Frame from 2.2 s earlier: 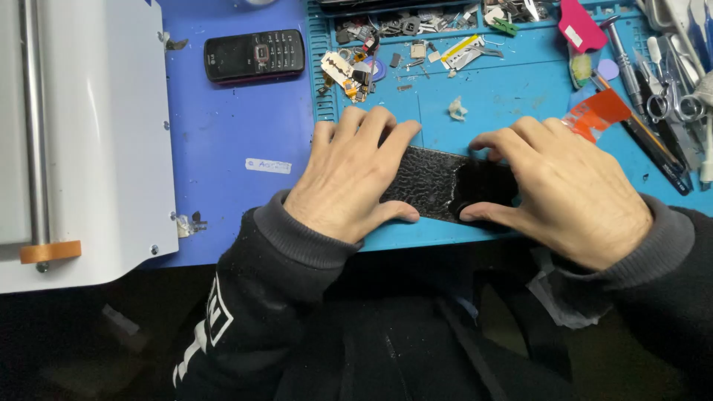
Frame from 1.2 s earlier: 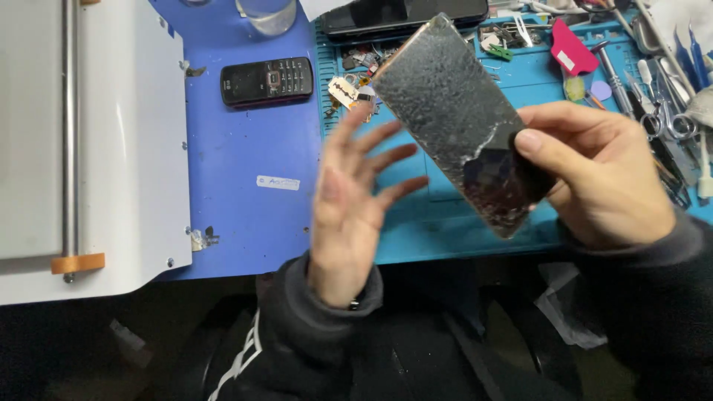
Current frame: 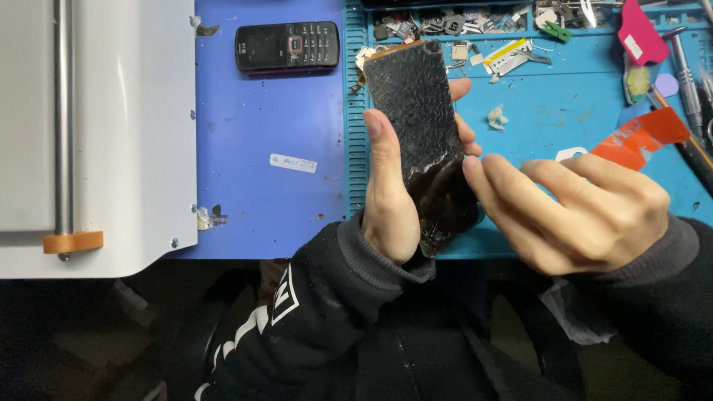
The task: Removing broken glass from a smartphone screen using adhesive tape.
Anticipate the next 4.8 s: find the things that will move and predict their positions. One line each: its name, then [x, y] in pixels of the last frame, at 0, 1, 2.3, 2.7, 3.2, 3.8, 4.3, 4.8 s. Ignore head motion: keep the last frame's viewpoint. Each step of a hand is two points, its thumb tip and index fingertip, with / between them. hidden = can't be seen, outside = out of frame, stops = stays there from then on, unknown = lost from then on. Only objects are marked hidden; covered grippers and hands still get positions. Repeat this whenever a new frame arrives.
cracked smartphone screen: [423, 147] [423, 145] [434, 152] [436, 152] [438, 150] [434, 155] stops
left hand: [358, 112]/[460, 93] [356, 101]/[461, 92] [371, 96]/[476, 99] [378, 91]/[479, 101] [381, 97]/[478, 101] [380, 106]/[478, 109] [381, 106]/[479, 117] [379, 106]/[474, 105]
right hand: [506, 173]/[482, 152] [531, 190]/[486, 168] [519, 201]/[484, 170] [506, 198]/[495, 179] [491, 177]/[512, 170] [508, 190]/[507, 186] [503, 206]/[490, 184] [508, 195]/[464, 159]

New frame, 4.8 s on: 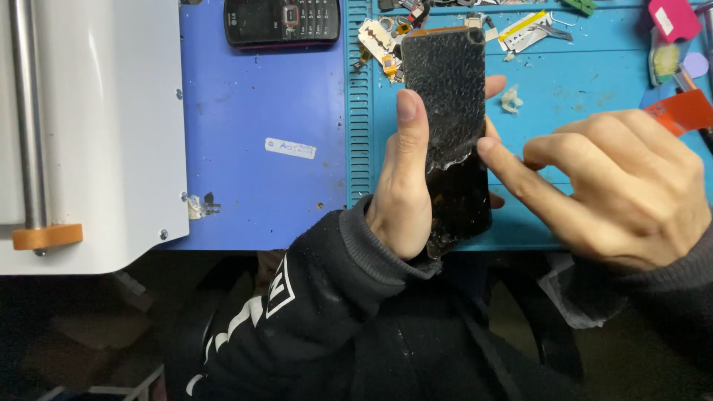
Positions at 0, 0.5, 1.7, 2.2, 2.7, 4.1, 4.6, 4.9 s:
cracked smartphone screen: [449, 139] [449, 142] [455, 139] [463, 147] [463, 149] [474, 152] stops
strip of clear adhesive film: [485, 160] [486, 157] hidden [492, 163] [493, 166] [493, 164] [494, 172] [491, 163]
left hand: [387, 80]/[496, 78] [381, 80]/[494, 86] [395, 91]/[493, 93] [408, 82]/[509, 96] [407, 83]/[508, 92] [428, 96]/[519, 107] [434, 102]/[513, 108] [430, 101]/[516, 108]
right hand: [528, 183]/[481, 143] [527, 169]/[509, 159] [510, 173]/[492, 136] [512, 183]/[507, 147] [537, 195]/[526, 178] [527, 179]/[513, 157] [549, 197]/[530, 181] [509, 197]/[531, 105]

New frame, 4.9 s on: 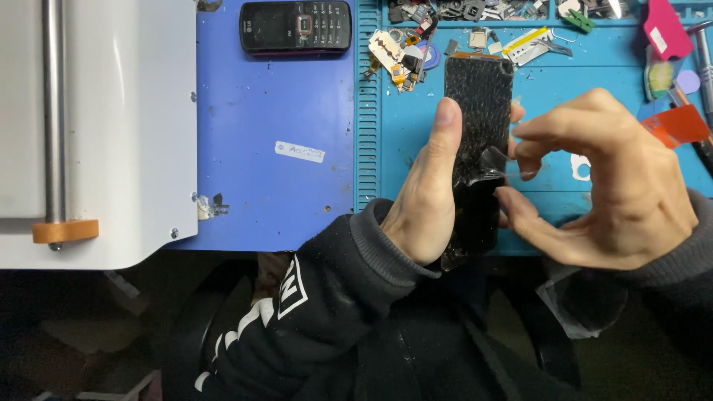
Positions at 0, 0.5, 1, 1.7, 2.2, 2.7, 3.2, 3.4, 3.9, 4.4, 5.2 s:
strip of clear adhesive film: [492, 167] [489, 172] [496, 183] [482, 171] [493, 186] [480, 167] [481, 166] [486, 181] [473, 169] [482, 183] [465, 151]
left hand: [436, 108]/[515, 117] [427, 101]/[512, 109] [437, 109]/[510, 140] [431, 99]/[514, 113] [434, 105]/[504, 134] [433, 95]/[518, 114] [440, 102]/[516, 117] [443, 99]/[505, 155] [439, 97]/[521, 104] [446, 94]/[529, 117] [406, 77]/[500, 103]
right hand: [509, 200]/[531, 113] [514, 204]/[517, 184] [516, 209]/[503, 147] [524, 189]/[505, 181] [517, 204]/[488, 162] [511, 194]/[501, 172] [539, 187]/[513, 165] [505, 205]/[479, 152] [506, 199]/[497, 184] [505, 203]/[487, 160] [511, 219]/[499, 200]

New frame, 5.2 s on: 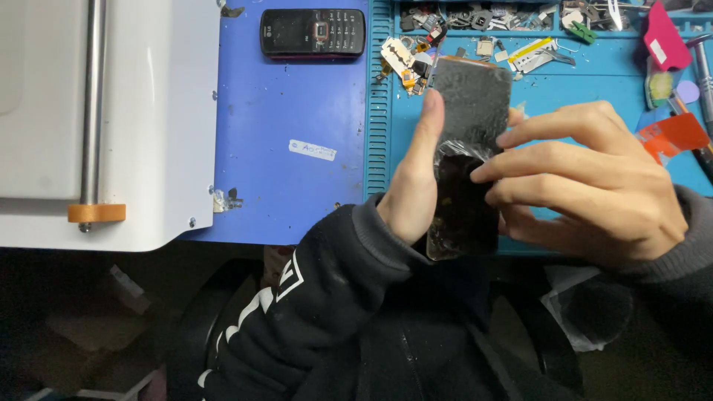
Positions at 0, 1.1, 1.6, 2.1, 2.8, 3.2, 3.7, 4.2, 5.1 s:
strip of clear adhesive film: [466, 154] [461, 164] [477, 162] [484, 155] [493, 156] [484, 163] [479, 146] [481, 149] [486, 141]
left hand: [411, 85]/[498, 111] [425, 103]/[500, 109] [425, 96]/[501, 91] [424, 99]/[505, 94] [434, 103]/[508, 150] [438, 106]/[506, 139] [430, 110]/[508, 133] [432, 111]/[498, 139] [428, 112]/[508, 135]
right hand: [509, 218]/[498, 198] [479, 185]/[479, 170] [508, 168]/[490, 155] [507, 156]/[491, 132] [552, 164]/[550, 135] [489, 186]/[496, 130] [508, 170]/[513, 140] [512, 177]/[516, 155] [532, 153]/[518, 130]

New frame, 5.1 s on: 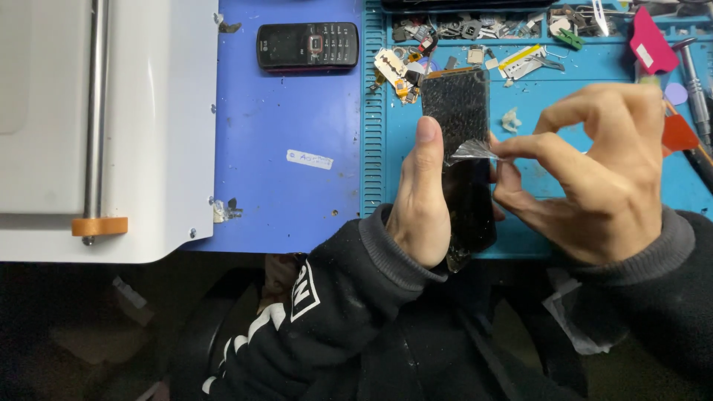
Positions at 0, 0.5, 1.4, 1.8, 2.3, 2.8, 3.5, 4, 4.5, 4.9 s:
strip of clear adhesive film: [475, 150] [482, 155] [592, 179] [593, 163] [595, 144] [597, 124] hidden hidden hidden hidden
left hand: [416, 124]/[497, 144] [415, 122]/[489, 143] [405, 112]/[496, 148] [402, 112]/[492, 133] [414, 114]/[494, 99] stops
right hand: [520, 161]/[504, 140] [524, 177]/[525, 165] [607, 168]/[603, 166] [568, 132]/[568, 113] [569, 135]/[559, 96] [584, 140]/[573, 97] [581, 136]/[562, 110] [584, 129]/[558, 84] [567, 133]/[561, 96] [554, 125]/[543, 54]

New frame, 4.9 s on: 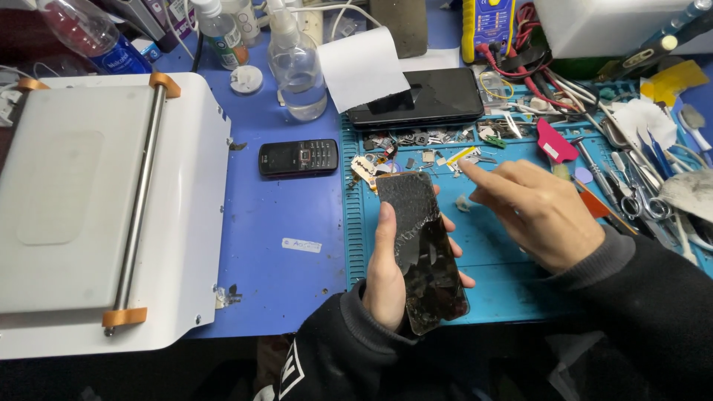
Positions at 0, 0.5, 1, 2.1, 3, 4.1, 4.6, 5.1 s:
cracked smartphone screen: [421, 251] [410, 246] [420, 248] [417, 246] [420, 239] [422, 241] [435, 253] [441, 265]
small whitish wad of adhesive: [462, 203] [462, 203] [469, 202] [457, 239] hidden hidden hidden hidden
left hand: [379, 206]/[437, 190] [360, 202]/[424, 184] [366, 201]/[434, 187] [360, 202]/[429, 186] [354, 213]/[426, 194] [358, 201]/[436, 191] [364, 216]/[462, 238] [377, 213]/[479, 247]
right hand: [488, 207]/[464, 161] [488, 197]/[482, 181] [488, 215]/[469, 196] [482, 239]/[478, 214] [437, 267]/[400, 248] [439, 270]/[409, 251] [418, 279]/[404, 250] [435, 269]/[413, 250]

